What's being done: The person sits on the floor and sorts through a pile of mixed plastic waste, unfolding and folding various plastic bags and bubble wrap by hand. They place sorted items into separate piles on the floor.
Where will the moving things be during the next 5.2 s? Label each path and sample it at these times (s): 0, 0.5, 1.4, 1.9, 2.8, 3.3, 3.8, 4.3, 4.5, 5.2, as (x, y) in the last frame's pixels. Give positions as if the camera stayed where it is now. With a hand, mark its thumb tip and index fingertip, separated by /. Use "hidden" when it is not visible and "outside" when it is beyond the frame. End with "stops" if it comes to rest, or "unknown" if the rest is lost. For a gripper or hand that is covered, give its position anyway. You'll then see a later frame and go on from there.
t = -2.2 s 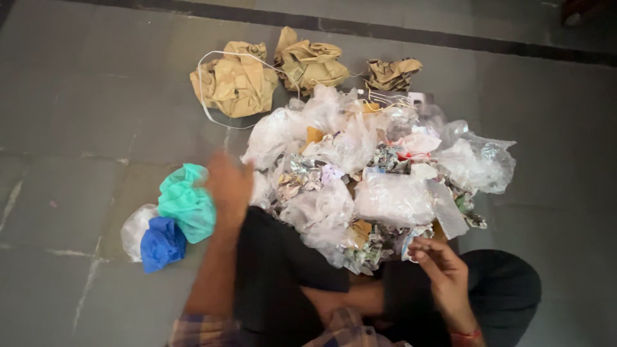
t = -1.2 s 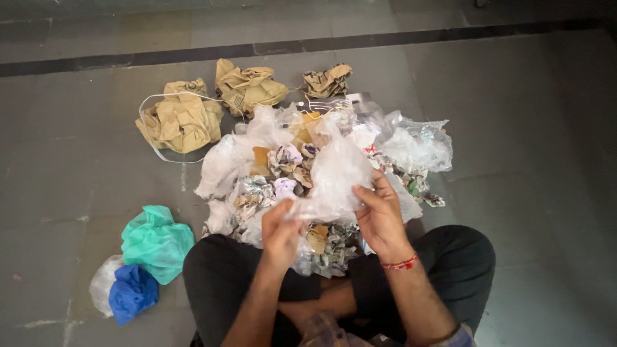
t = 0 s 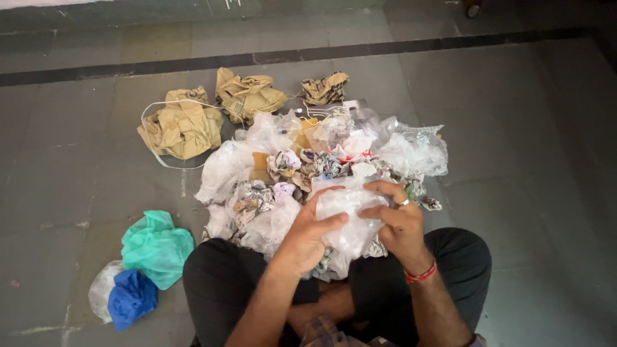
clear crumpled plastic bag: (347, 218) (345, 201) (146, 250) (143, 255) (165, 274) stops
translucent white plastic bag: (270, 227) (270, 227) (270, 227) (270, 227) (331, 205) (371, 187) (372, 193) (354, 200) (288, 201) (142, 262)
left hand: (339, 209)/(342, 188) (332, 213)/(333, 187) (170, 254)/(144, 243) (183, 252)/(154, 250) (296, 190)/(300, 189) (334, 198)/(300, 167) (355, 202)/(354, 186) (348, 202)/(343, 181) (288, 202)/(279, 185) (182, 253)/(152, 247)
right hand: (376, 215)/(360, 209) (367, 211)/(366, 198) (376, 252)/(371, 242) (372, 259)/(366, 249) (385, 248)/(386, 227) (385, 203)/(379, 191) (380, 211)/(385, 174) (376, 206)/(360, 197) (373, 213)/(367, 202) (358, 267)/(350, 260)

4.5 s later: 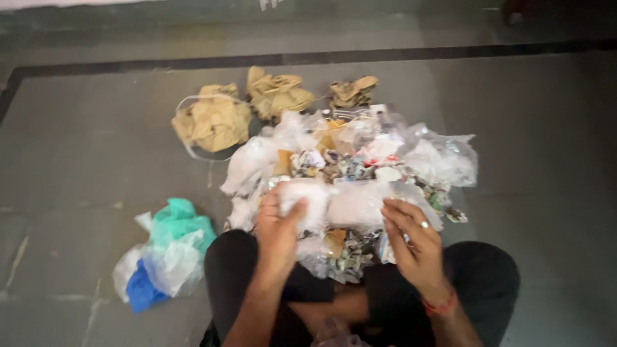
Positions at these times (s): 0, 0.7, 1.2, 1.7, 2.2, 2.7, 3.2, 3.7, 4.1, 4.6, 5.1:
translucent white plastic bag: (303, 202) (161, 247) (155, 245) (141, 246) stops
small silver foil wrapper: (278, 182) (278, 182) (278, 182) (278, 182) (278, 182) (288, 180) (304, 193) (370, 202) (367, 201) (365, 184) (159, 213)
left hand: (303, 203)/(296, 185) (197, 242)/(171, 233) (190, 245)/(170, 232) (228, 216)/(218, 210) (202, 273)/(199, 262) (280, 183)/(272, 166) (290, 182)/(290, 177) (349, 196)/(350, 190) (363, 209)/(348, 181) (353, 200)/(357, 195) (163, 227)/(157, 226)
right hand: (389, 223)/(383, 210) (369, 275)/(361, 268) (366, 288)/(355, 280) (376, 291)/(368, 284) (382, 288)/(376, 283) (383, 292)/(377, 288) (386, 281)/(377, 275) (376, 204)/(380, 191) (372, 215)/(374, 195) (362, 213)/(355, 209) (370, 273)/(366, 258)

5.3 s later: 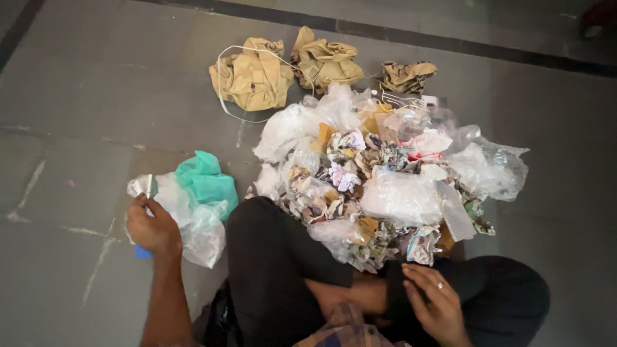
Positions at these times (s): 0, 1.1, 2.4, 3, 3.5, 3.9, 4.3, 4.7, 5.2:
small silver foil wrapper: (144, 186) (171, 206) stops
large clear plastic bag: (335, 235) (326, 237) (409, 216) (430, 198) (429, 217) (445, 227) (441, 211) (412, 231) (397, 234)
left hand: (150, 199)/(146, 197) (283, 212)/(280, 207) (380, 166)/(386, 170) (389, 185)/(393, 174) (386, 212)/(395, 205) (371, 238)/(397, 218) (375, 198)/(376, 184) (347, 199)/(391, 191) (382, 228)/(386, 215)
right hand: (406, 283)/(407, 270) (340, 238)/(331, 220) (435, 214)/(441, 188) (458, 205)/(470, 181) (470, 211)/(468, 209) (500, 222)/(494, 218) (482, 226)/(488, 208) (413, 278)/(401, 257) (407, 230)/(418, 219)

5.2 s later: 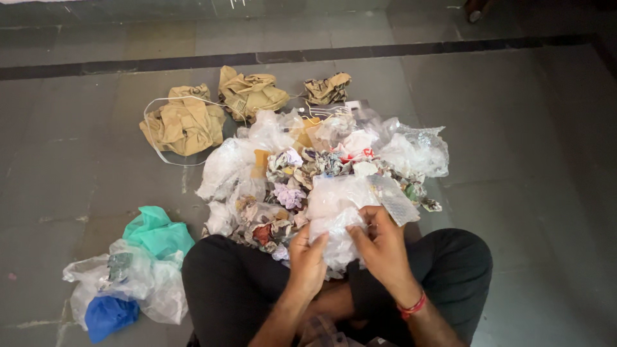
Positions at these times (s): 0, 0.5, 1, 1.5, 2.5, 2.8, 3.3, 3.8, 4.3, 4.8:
large clear plastic bag: (337, 234) (343, 232) (344, 234) (341, 218) (341, 221) (204, 225) (125, 259) (132, 266) stops
flat clear plastic pouch: (342, 192) (342, 192) (342, 192) (342, 192) (342, 192) (342, 192) (342, 192) (339, 195) (360, 191) (352, 197)
left hand: (327, 233)/(330, 219) (336, 245)/(336, 219) (339, 234)/(335, 209) (337, 222)/(343, 210) (340, 225)/(341, 219) (204, 238)/(198, 233) (145, 266)/(129, 259) (195, 238)/(190, 232) (320, 221)/(315, 205) (348, 196)/(346, 181)
right hand: (347, 229)/(355, 215) (356, 231)/(349, 213) (376, 234)/(360, 219) (351, 228)/(350, 208) (354, 219)/(352, 213) (355, 242)/(354, 222) (365, 243)/(362, 232) (346, 216)/(328, 185) (375, 188)/(367, 184) (380, 202)/(371, 185)

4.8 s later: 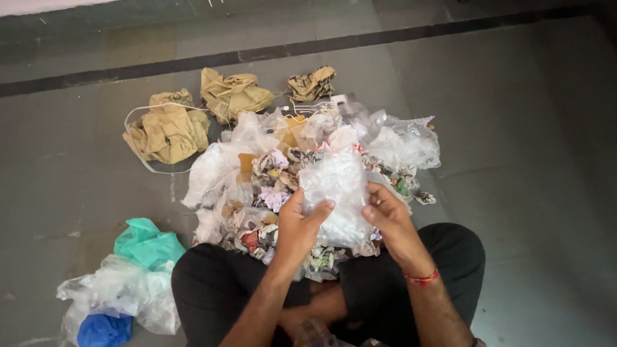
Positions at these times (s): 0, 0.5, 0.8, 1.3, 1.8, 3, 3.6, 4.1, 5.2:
flat clear plastic pouch: (337, 200) (338, 206) (341, 198) (326, 205) (339, 192) (336, 208) (344, 226) (342, 202) (343, 203)
left hand: (330, 202)/(328, 185) (306, 198)/(318, 189) (303, 196)/(292, 180) (299, 192)/(287, 183) (299, 190)/(292, 182) (328, 202)/(329, 186) (319, 212)/(325, 213) (335, 216)/(334, 178) (336, 210)/(334, 198)
right hand: (363, 206)/(354, 188) (364, 199)/(354, 192) (386, 193)/(376, 196) (364, 196)/(369, 186) (327, 232)/(328, 215) (340, 204)/(337, 190) (361, 209)/(360, 211) (354, 204)/(355, 183) (354, 203)/(353, 188)

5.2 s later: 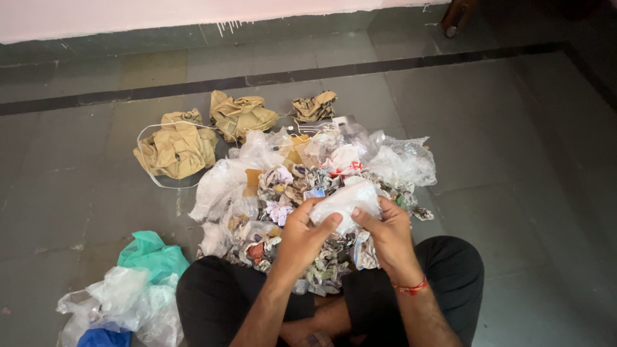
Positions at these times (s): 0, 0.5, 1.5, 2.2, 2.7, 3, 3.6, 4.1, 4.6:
flat clear plastic pouch: (346, 205) (340, 208) (114, 290) (121, 290) (117, 292) (114, 300) stops
left hand: (338, 217)/(336, 206) (334, 223)/(331, 213) (139, 303)/(115, 287) (132, 312)/(121, 304) (124, 308)/(112, 311) (167, 320)/(199, 272) (204, 307)/(236, 285) (224, 311)/(238, 283) (273, 257)/(270, 255)
right hand: (355, 210)/(354, 196) (350, 214)/(350, 201) (432, 212)/(441, 205) (414, 224)/(425, 216) (407, 240)/(404, 208) (399, 242)/(394, 213) (402, 230)/(398, 212) (393, 228)/(389, 212) (382, 238)/(382, 211)

